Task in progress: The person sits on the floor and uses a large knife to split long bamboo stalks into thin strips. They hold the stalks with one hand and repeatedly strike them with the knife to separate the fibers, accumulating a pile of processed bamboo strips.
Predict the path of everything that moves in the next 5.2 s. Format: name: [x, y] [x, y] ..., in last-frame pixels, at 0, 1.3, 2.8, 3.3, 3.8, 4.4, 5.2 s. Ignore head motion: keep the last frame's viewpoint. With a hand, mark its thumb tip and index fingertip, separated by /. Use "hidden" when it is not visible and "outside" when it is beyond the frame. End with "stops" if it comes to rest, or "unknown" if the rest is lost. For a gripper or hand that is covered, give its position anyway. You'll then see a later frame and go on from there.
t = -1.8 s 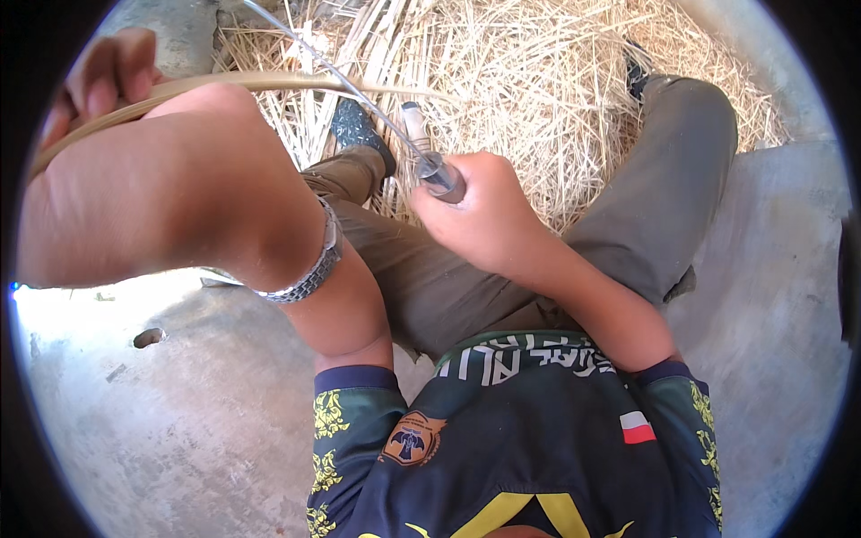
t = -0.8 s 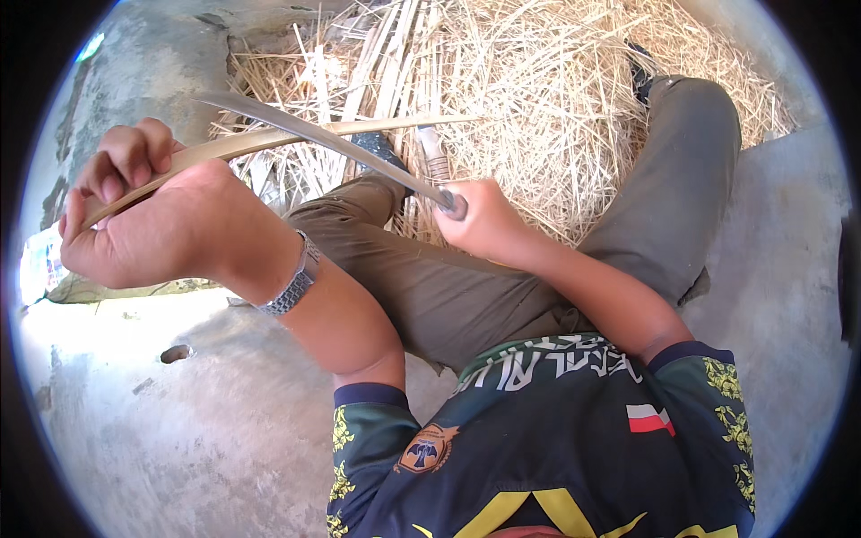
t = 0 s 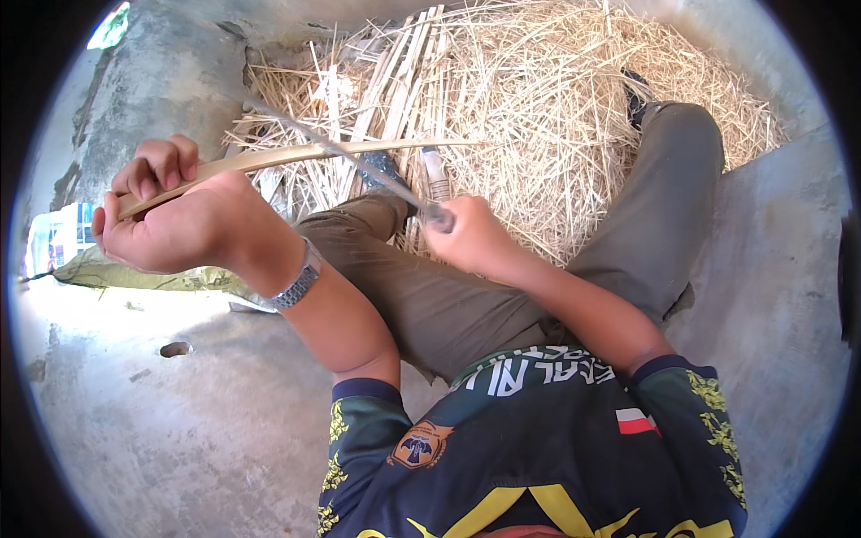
large knife: [366, 168] [347, 170] [425, 170] [503, 179] [387, 200] stops
long bamboo strip: [282, 156] [269, 153] [253, 147] [208, 250] [253, 133] [340, 116] [449, 112]
left hand: [113, 197]/[107, 198] [116, 188]/[139, 180] [64, 230]/[138, 214] [75, 392]/[112, 377] [132, 92]/[186, 103] outside/[269, 9] outside
right hand: [440, 226]/[452, 237] [447, 217]/[457, 226] [470, 198]/[477, 203] [506, 202]/[511, 208] [465, 202]/[481, 202] unknown

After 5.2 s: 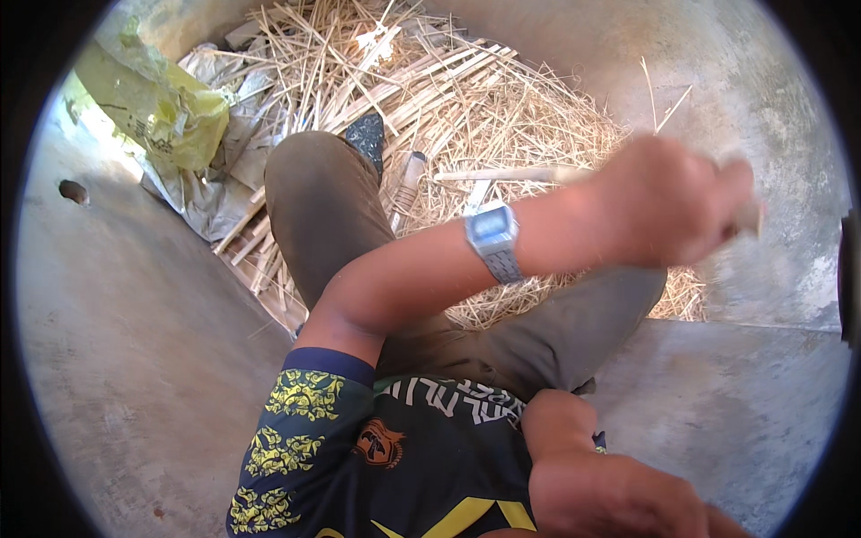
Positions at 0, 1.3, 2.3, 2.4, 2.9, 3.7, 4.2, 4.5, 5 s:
large knife: [476, 198] [476, 198] [475, 209] [480, 210] [498, 208] [594, 165] [560, 164] [556, 191] [569, 191]
long bamboo strip: [558, 175] [567, 231] [570, 276] [568, 282] [573, 276] [349, 65] [443, 73] [457, 97] [423, 86]
left hand: [743, 226]/[711, 204] [710, 311]/[694, 295] [683, 367]/[673, 357] [676, 372]/[668, 362] [685, 364]/[675, 351] outside outside/[375, 4] outside/[380, 29] outside/[356, 17]

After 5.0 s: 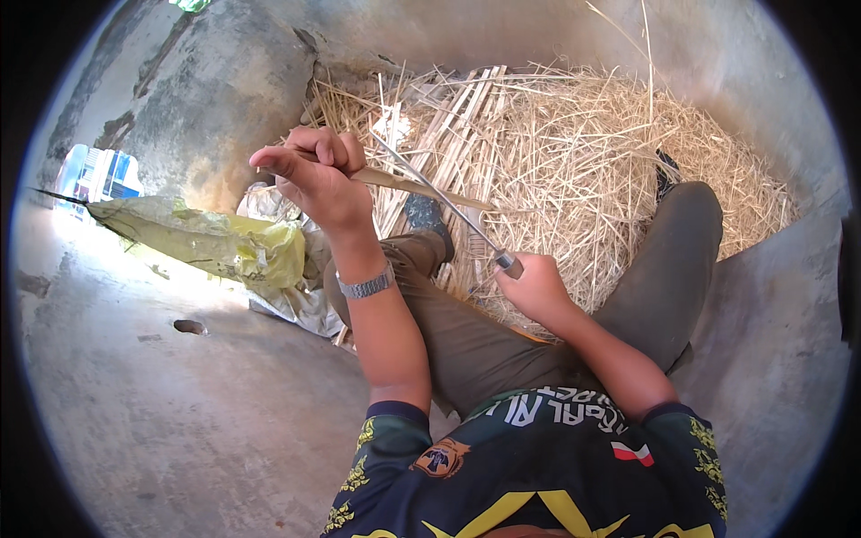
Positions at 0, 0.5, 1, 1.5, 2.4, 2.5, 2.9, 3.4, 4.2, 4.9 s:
large knife: [456, 211] [468, 192] [471, 191] [486, 177] [474, 185] [472, 196] [465, 185] [466, 208] [509, 224] [513, 222]
long bamboo strip: [383, 179] [388, 179] [387, 178] [389, 179] [392, 192] [403, 196] [398, 195] [411, 188] [415, 178] [400, 175]
left hand: [243, 167]/[318, 159] [273, 155]/[344, 152] [268, 158]/[341, 153] [270, 157]/[350, 149] [265, 157]/[336, 148] [272, 155]/[348, 150] [271, 158]/[349, 152] [287, 154]/[362, 145] [290, 144]/[368, 137] [274, 148]/[352, 134]
right hand: [499, 268]/[506, 276] [504, 263]/[515, 275] [502, 262]/[510, 271] [502, 264]/[510, 275] [503, 254]/[515, 261] [505, 261]/[514, 269] [500, 253]/[505, 259] [489, 244]/[494, 248] [519, 259]/[524, 263] [523, 249]/[528, 255]

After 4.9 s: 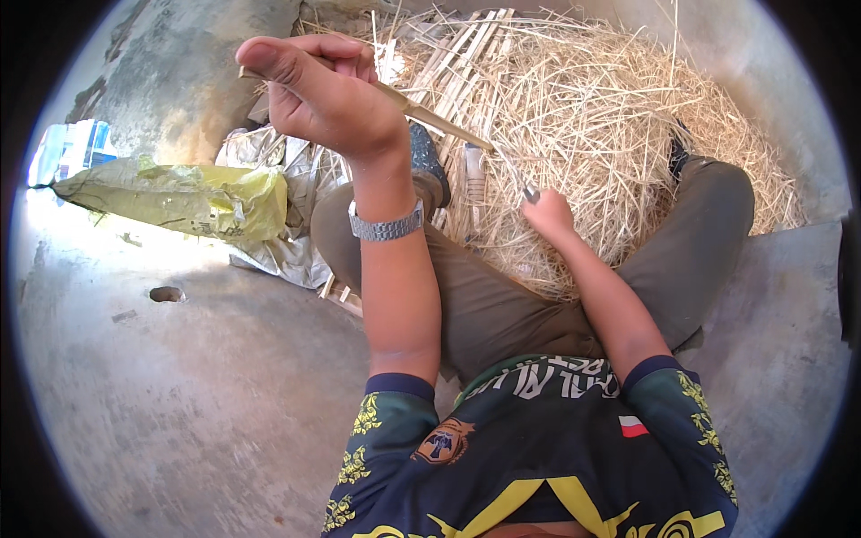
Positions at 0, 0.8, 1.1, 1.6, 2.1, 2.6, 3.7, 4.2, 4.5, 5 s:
large knife: [515, 171] [496, 164] [546, 179] [510, 118] [489, 138] [459, 130] [478, 128] [505, 139] [489, 149] [483, 128]
long bamboo strip: [408, 106] [378, 114] [327, 214] [386, 112] [452, 108] [393, 109] [429, 104] [436, 96] [428, 98] [431, 91]
left hand: [234, 74]/[344, 57] [148, 187]/[277, 107] [78, 424]/[133, 337] [136, 178]/[263, 122] [252, 103]/[400, 91] [178, 163]/[309, 113] [222, 70]/[320, 60] [257, 43]/[352, 53] [249, 47]/[346, 54] [241, 56]/[335, 66]
right hand: [525, 200]/[530, 207] [512, 201]/[523, 204] [546, 214]/[552, 223] [518, 178]/[528, 193] [506, 188]/[515, 205] [499, 200]/[507, 212] [503, 195]/[507, 204] [520, 196]/[523, 205] [508, 186]/[513, 193] [515, 193]/[518, 197]

